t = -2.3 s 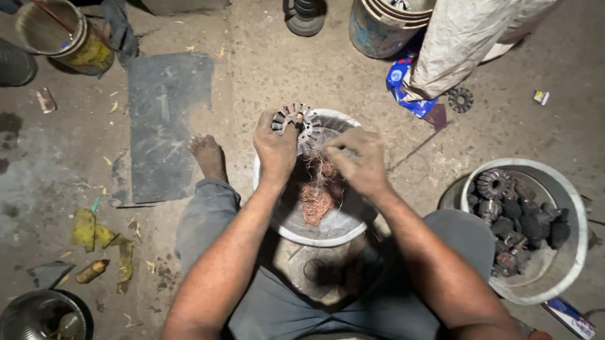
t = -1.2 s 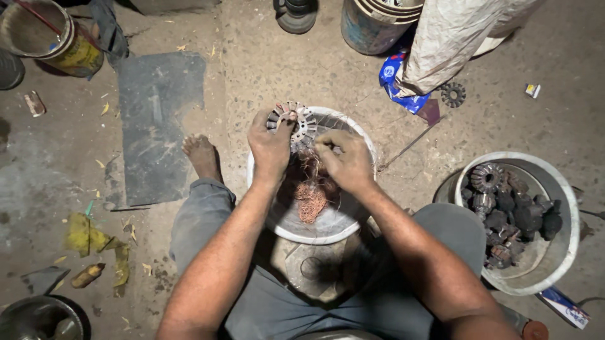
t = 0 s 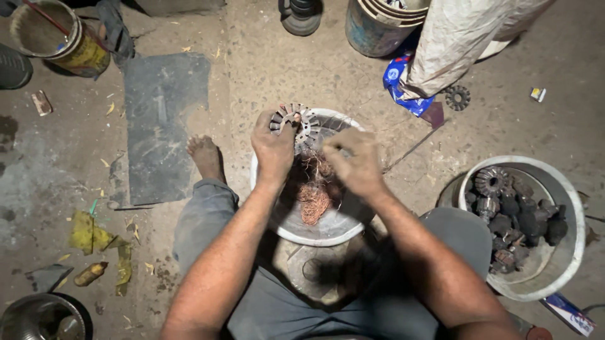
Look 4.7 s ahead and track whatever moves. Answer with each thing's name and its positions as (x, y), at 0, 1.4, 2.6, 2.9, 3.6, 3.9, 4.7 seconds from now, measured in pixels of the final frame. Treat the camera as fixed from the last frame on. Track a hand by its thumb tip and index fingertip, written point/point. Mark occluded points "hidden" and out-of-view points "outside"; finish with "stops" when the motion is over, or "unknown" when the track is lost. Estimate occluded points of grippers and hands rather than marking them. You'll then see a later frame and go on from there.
right hand: (329, 145)/(327, 144) (328, 148)/(326, 140) (320, 159)/(320, 155) (323, 153)/(321, 141) (322, 155)/(321, 147) (320, 152)/(319, 152) (315, 155)/(324, 156)

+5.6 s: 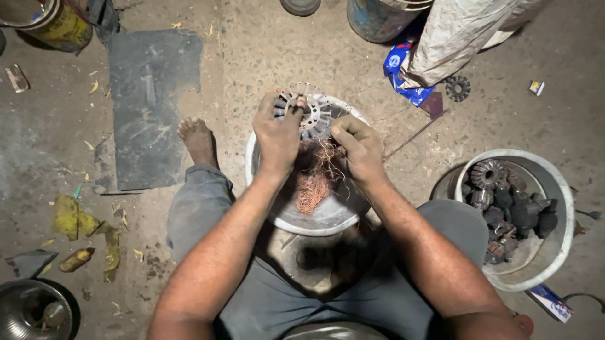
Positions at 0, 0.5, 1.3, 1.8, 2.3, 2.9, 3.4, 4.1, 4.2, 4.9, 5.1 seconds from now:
slotted metal motor stator: (302, 116) (296, 110) (284, 105) (294, 110) stops
left hand: (299, 106)/(297, 98) (293, 105)/(288, 98) (278, 107)/(275, 93) (286, 109)/(284, 99) (283, 104)/(279, 97) (287, 108)/(284, 100) stops
right hand: (333, 133)/(332, 138) (324, 143)/(328, 143) (335, 139)/(327, 135) (324, 140)/(320, 132) (336, 141)/(324, 134) (324, 138)/(319, 131) (331, 136)/(324, 126) (323, 138)/(321, 128) (321, 139)/(320, 133) (333, 136)/(330, 137) (327, 140)/(325, 132)

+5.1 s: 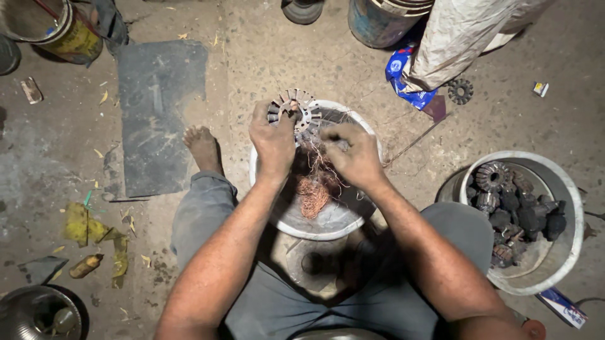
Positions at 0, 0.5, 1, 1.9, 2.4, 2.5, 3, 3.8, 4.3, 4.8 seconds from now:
slotted metal motor stator: (294, 114) (295, 115) (297, 116) (293, 115) (292, 116) (298, 118) (303, 123) (303, 125) (302, 120) (296, 117)
left hand: (287, 113)/(286, 106) (288, 111)/(287, 105) (289, 114)/(288, 107) (289, 113)/(286, 108) (288, 114)/(286, 106) (292, 114)/(290, 108) (299, 114)/(293, 110) (300, 120)/(296, 114) (293, 119)/(291, 107) (290, 114)/(285, 107)
right hand: (329, 145)/(328, 136) (331, 144)/(331, 137) (336, 144)/(332, 140) (340, 142)/(339, 144) (338, 145)/(337, 144) (338, 144)/(336, 141) (334, 146)/(332, 144) (326, 146)/(326, 145) (331, 149)/(332, 146) (326, 151)/(324, 151)

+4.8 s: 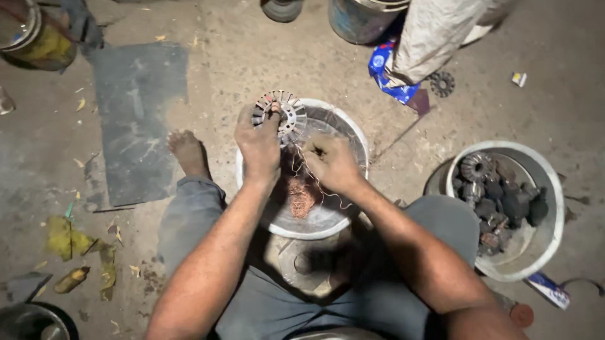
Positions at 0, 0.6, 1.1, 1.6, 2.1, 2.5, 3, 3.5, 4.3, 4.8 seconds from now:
slotted metal motor stator: (280, 116) (252, 122) (249, 113) (265, 123) (264, 121) (263, 119) (263, 122) (271, 118) (268, 115) (266, 120)
tangled copper wire: (302, 178) (337, 190) (335, 188) (337, 187) (333, 187) (334, 186) (307, 180) (297, 177) stops
left hand: (274, 113)/(268, 106) (257, 111)/(237, 107) (256, 110)/(241, 111) (267, 102)/(254, 103) unknown
right hand: (312, 149)/(310, 149) (305, 144)/(297, 135) (298, 152)/(291, 152) (292, 148)/(284, 141) (295, 145)/(294, 150) (289, 154)/(280, 143) (309, 142)/(306, 137) (306, 145)/(303, 136) (315, 144)/(308, 139) (313, 139)/(309, 139)

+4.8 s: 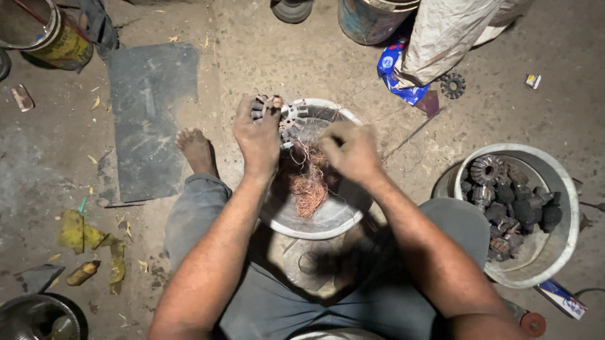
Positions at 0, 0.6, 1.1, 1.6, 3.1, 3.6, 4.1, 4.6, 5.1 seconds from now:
slotted metal motor stator: (279, 117) (286, 115) (287, 116) (284, 115) (286, 115) (288, 116) (291, 119) (274, 107) (275, 112)
left hand: (274, 109)/(272, 103) (278, 110)/(274, 103) (284, 111)/(280, 106) (279, 109)/(277, 105) (279, 113)/(277, 104) (284, 114)/(282, 108) (286, 113)/(282, 109) (273, 107)/(263, 98) (270, 104)/(263, 96)
right hand: (325, 137)/(321, 137) (326, 137)/(325, 138) (321, 146)/(318, 137) (320, 148)/(318, 145) (319, 141)/(317, 139) (328, 142)/(327, 143) (315, 144)/(314, 147) (319, 142)/(313, 135) (331, 137)/(322, 132)

